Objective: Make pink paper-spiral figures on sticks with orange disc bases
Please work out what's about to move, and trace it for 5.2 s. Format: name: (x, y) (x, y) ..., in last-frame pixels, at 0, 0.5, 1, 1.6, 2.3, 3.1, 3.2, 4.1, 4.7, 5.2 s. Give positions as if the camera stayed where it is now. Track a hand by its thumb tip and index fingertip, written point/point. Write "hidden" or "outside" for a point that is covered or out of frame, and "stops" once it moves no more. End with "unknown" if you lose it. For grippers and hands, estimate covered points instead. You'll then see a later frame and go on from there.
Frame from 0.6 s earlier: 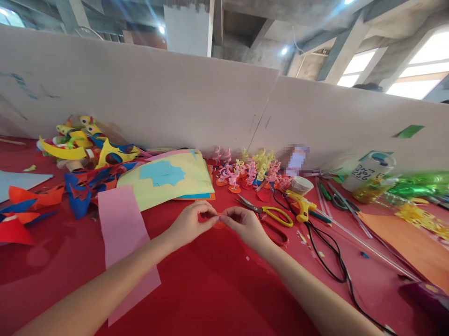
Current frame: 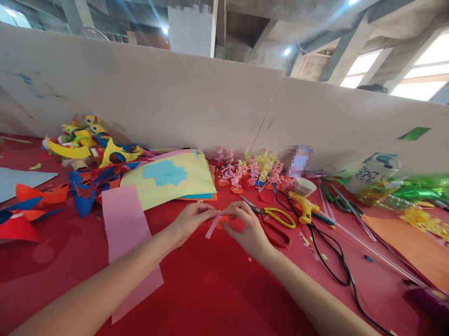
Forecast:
pink paper strip: (215, 221) (222, 213) (223, 212) (223, 212) (221, 217) (220, 221) (220, 221) (222, 215) stops
left hand: (219, 212)/(220, 217) (221, 214)/(222, 218) (222, 216)/(222, 220) (223, 217)/(222, 224) (221, 220)/(222, 226) (223, 218)/(222, 225) (223, 218)/(222, 224) (223, 214)/(222, 221) (223, 216)/(223, 215) (224, 215)/(224, 216)
right hand: (224, 222)/(220, 216) (224, 219)/(225, 220) (223, 217)/(225, 217) (227, 213)/(231, 213) (226, 218)/(223, 219) (224, 218)/(229, 212) (224, 218)/(228, 215) (226, 220)/(223, 220) (225, 215)/(226, 215) (226, 214)/(229, 213)

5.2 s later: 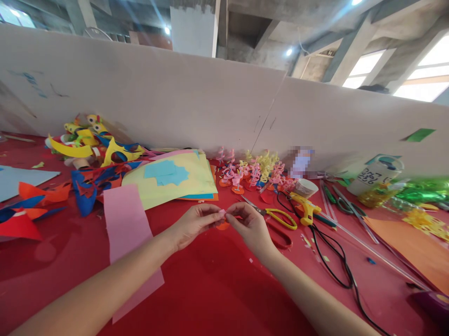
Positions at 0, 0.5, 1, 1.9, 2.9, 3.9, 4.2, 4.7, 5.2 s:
right hand: (227, 214)/(230, 213) (227, 213)/(229, 218) (226, 214)/(228, 218) (225, 218)/(228, 220) (227, 215)/(227, 221) (225, 218)/(228, 222) (224, 219)/(226, 224) (224, 219)/(226, 224) (227, 218)/(224, 217)

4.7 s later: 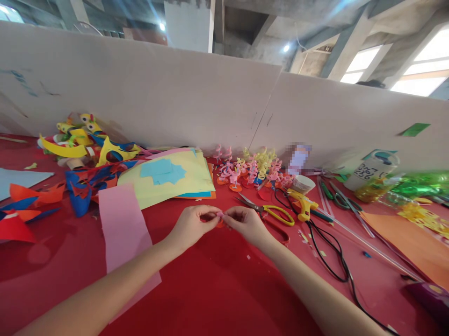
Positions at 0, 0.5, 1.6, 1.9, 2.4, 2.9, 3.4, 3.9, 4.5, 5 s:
left hand: (221, 218)/(226, 215) (219, 215)/(222, 215) (219, 214)/(223, 211) (222, 216)/(218, 210) (220, 217)/(220, 214) (221, 218)/(220, 215) (221, 219)/(221, 216) (223, 220)/(222, 216) (222, 218)/(220, 216) (224, 220)/(224, 213)
right hand: (221, 217)/(223, 222) (224, 216)/(221, 215) (222, 215)/(227, 214) (221, 216)/(228, 212) (222, 218)/(222, 218) (223, 220)/(221, 220) stops

